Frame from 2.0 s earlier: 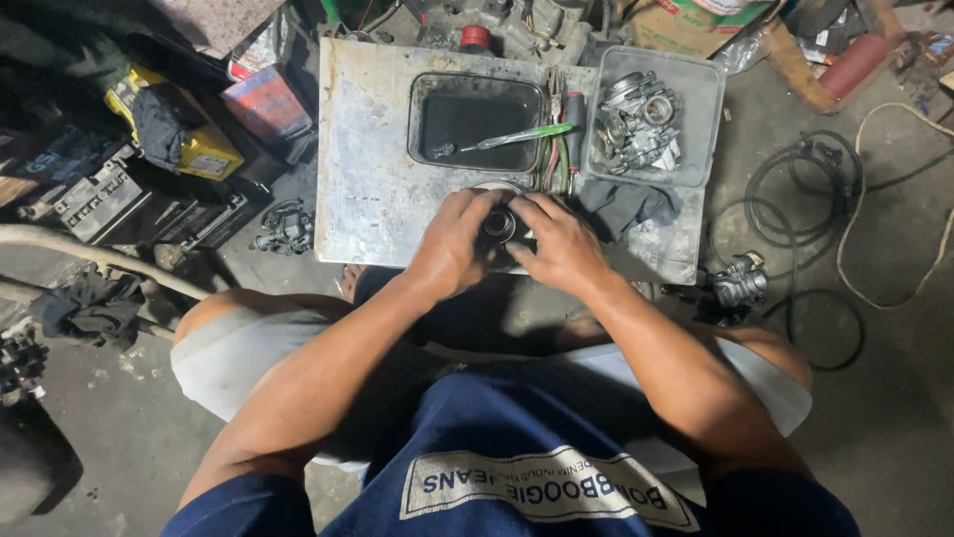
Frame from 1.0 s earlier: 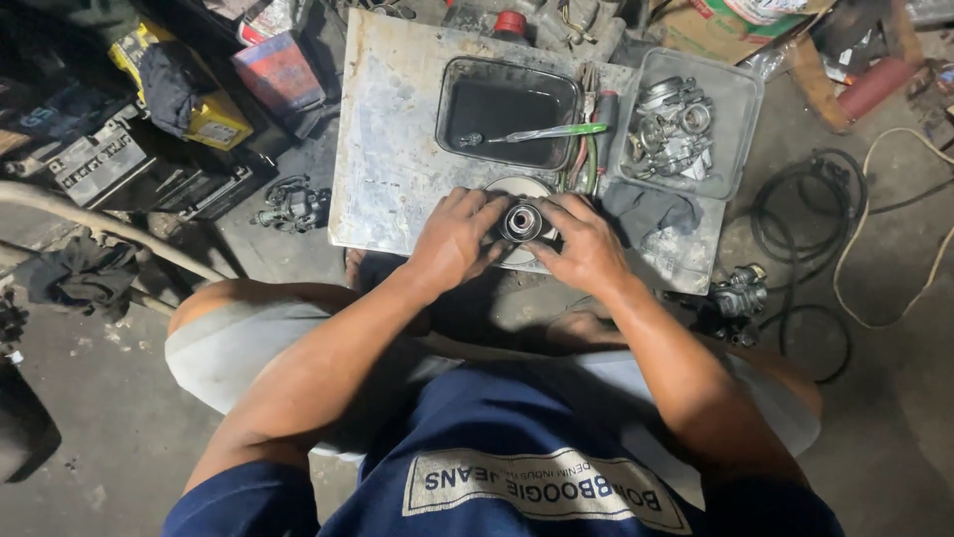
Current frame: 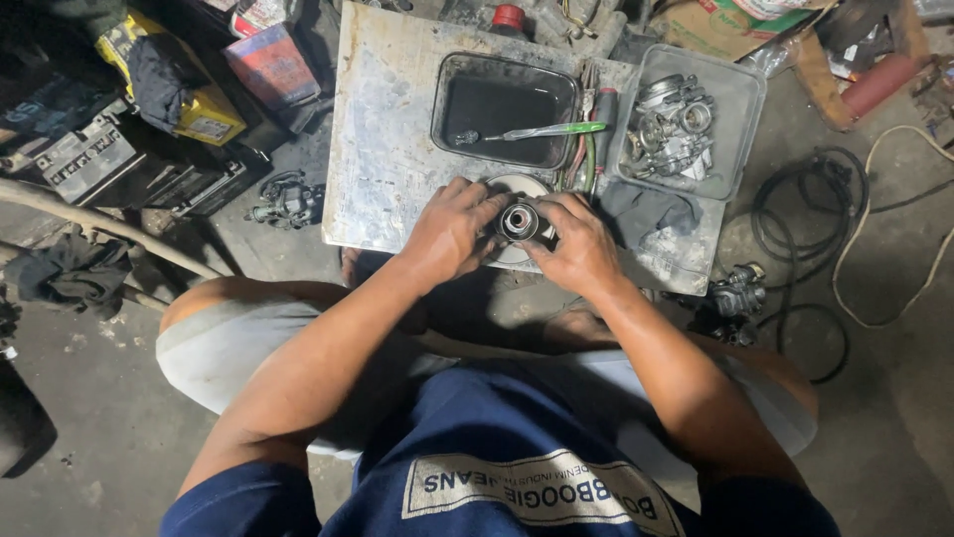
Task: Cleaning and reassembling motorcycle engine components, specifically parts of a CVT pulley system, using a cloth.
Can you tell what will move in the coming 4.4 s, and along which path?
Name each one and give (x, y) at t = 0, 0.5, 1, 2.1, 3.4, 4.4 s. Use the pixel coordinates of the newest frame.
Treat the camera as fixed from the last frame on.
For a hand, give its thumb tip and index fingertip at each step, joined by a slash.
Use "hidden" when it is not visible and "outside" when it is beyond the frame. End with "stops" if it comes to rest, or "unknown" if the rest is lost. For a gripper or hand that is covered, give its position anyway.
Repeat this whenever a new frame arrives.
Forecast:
round metal CVT pulley: (517, 221) (517, 222) (514, 219) (515, 200) (516, 217) (514, 215)
left hand: (494, 245)/(506, 203) (497, 245)/(504, 206) (495, 213)/(468, 169) (517, 196)/(481, 175) (515, 223)/(488, 173) (490, 219)/(473, 193)
right hand: (526, 242)/(534, 210) (525, 245)/(531, 211) (551, 211)/(551, 187) (538, 192)/(541, 178) (533, 210)/(548, 171) (537, 219)/(551, 189)

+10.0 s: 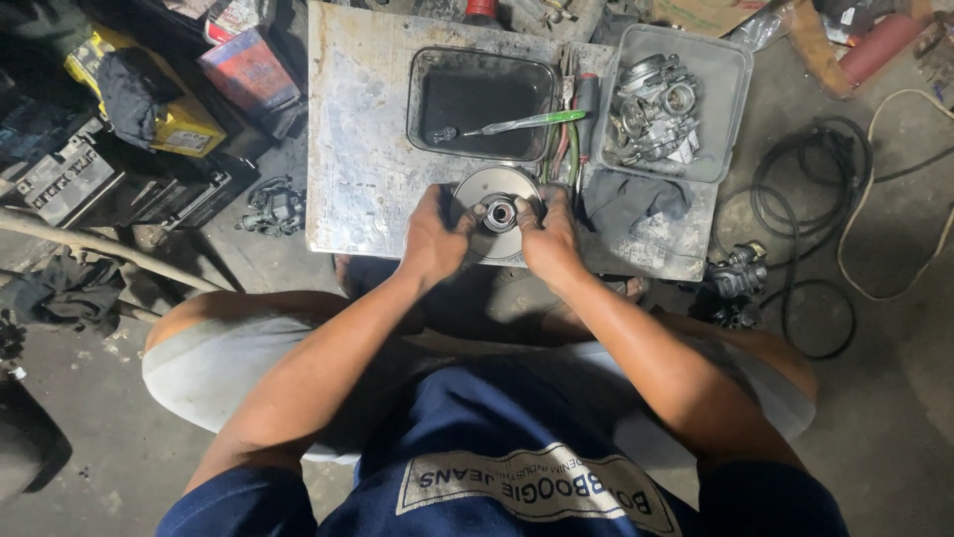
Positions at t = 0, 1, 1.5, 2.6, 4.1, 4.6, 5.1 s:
left hand: (490, 215)/(454, 193) (469, 220)/(449, 192) (473, 228)/(450, 188) (456, 221)/(440, 195) (455, 223)/(443, 196) (496, 239)/(487, 192) (501, 238)/(490, 195)
right hand: (520, 203)/(537, 198) (527, 215)/(539, 199) (528, 217)/(537, 204) (518, 235)/(526, 198) (497, 233)/(506, 194) (533, 233)/(548, 201) (536, 230)/(546, 214)

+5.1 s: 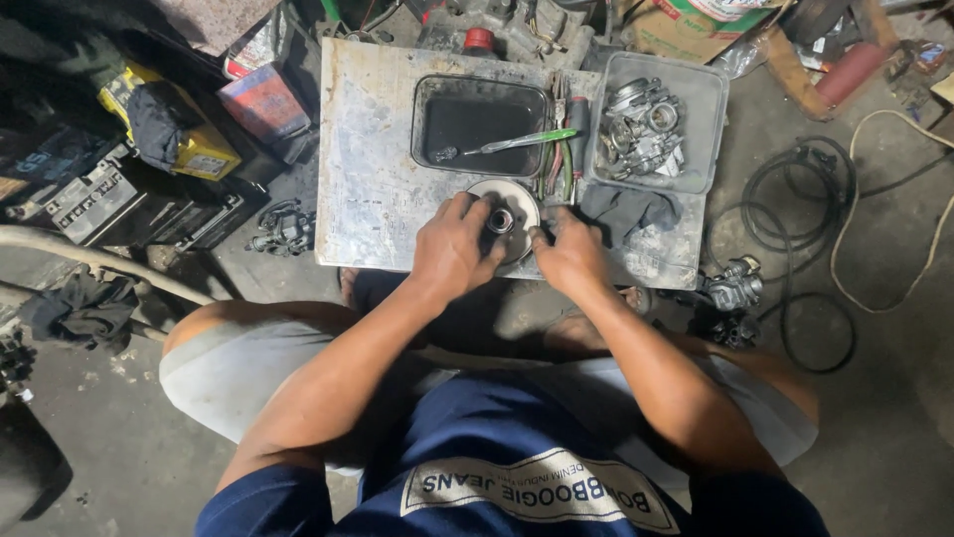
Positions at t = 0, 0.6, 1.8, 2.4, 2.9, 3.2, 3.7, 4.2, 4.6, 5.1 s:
dark grey cloth: (628, 210) (630, 209) (509, 243) (555, 220) (538, 243) (530, 249) (536, 239) (550, 220) (538, 219) (512, 277)
left hand: (501, 249)/(490, 207) (477, 245)/(459, 201) (473, 254)/(457, 208) (470, 247)/(463, 211) (456, 250)/(466, 207) (449, 227)/(457, 208) (455, 227)/(455, 205) (455, 259)/(461, 202) (448, 262)/(460, 206) (455, 267)/(462, 209)
right hand: (534, 241)/(543, 226) (593, 222)/(617, 211) (520, 240)/(506, 194) (524, 275)/(521, 240) (489, 292)/(479, 262) (455, 293)/(461, 261) (475, 297)/(473, 261) (519, 257)/(517, 238) (525, 237)/(527, 209) (517, 270)/(527, 256)

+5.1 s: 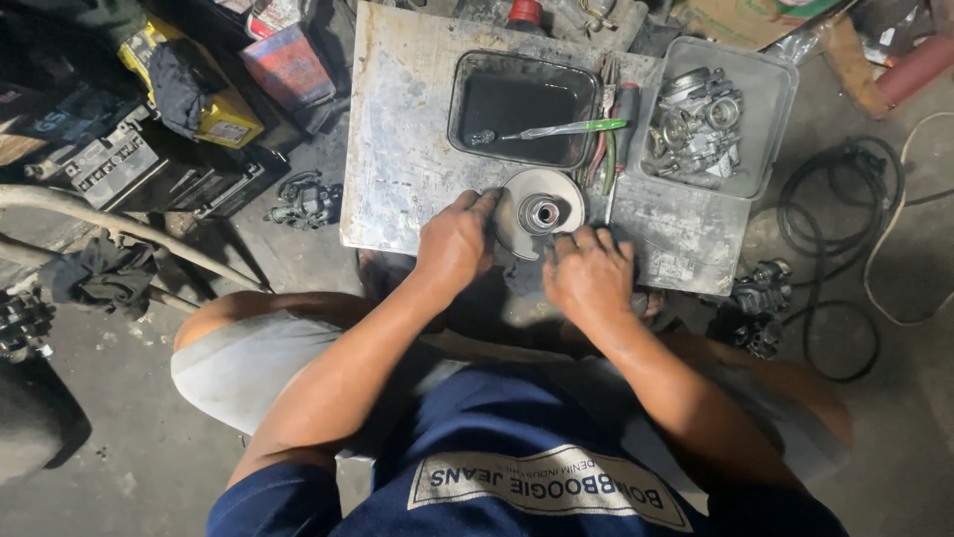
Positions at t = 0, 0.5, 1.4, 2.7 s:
round metal CVT pulley: (541, 212) (542, 214) (551, 213) (467, 212)
dark grey cloth: (543, 272) (548, 289) (632, 266) (580, 254)
left hand: (484, 257)/(496, 197) (541, 273)/(552, 241) (552, 251)/(545, 204) (464, 234)/(438, 203)
right hand: (548, 265)/(560, 251) (548, 253)/(547, 248) (635, 269)/(642, 237) (583, 271)/(589, 238)

